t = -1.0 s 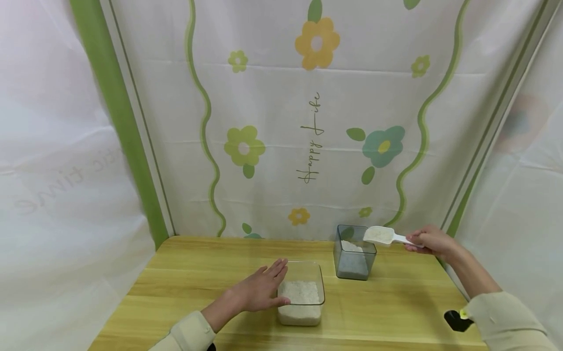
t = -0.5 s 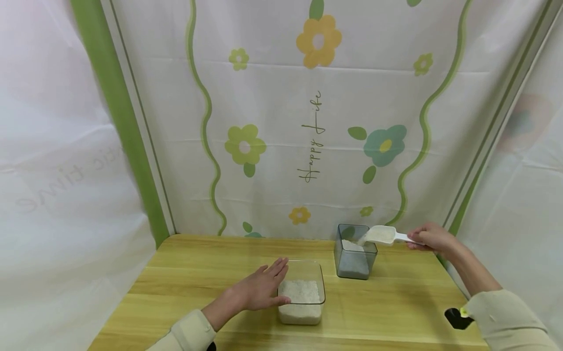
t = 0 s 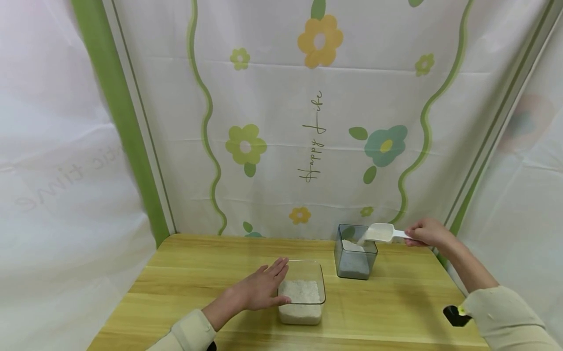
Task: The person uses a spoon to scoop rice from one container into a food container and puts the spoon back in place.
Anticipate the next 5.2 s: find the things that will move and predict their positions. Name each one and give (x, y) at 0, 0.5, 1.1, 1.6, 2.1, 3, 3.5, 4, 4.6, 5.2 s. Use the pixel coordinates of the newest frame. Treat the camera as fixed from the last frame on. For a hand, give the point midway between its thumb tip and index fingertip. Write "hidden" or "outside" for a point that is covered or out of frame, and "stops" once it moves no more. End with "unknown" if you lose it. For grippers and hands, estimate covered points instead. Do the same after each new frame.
white plastic scoop: (385, 233) (381, 233) (373, 232) (350, 241) (315, 269) (297, 289) (298, 289) (302, 287) (307, 281) (323, 267)
right hand: (409, 237) (403, 239) (390, 238) (369, 244) (330, 264) (310, 285) (310, 288) (320, 287) (328, 281) (345, 272)

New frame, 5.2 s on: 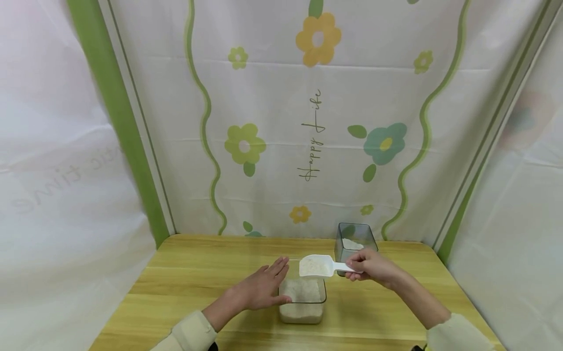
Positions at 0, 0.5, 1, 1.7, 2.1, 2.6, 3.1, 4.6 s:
white plastic scoop: (323, 266) (344, 252) (371, 238) (382, 233) (382, 232) (380, 231) (377, 230) (331, 253)
right hand: (346, 271) (368, 260) (396, 247) (406, 239) (405, 238) (403, 236) (398, 236) (350, 251)

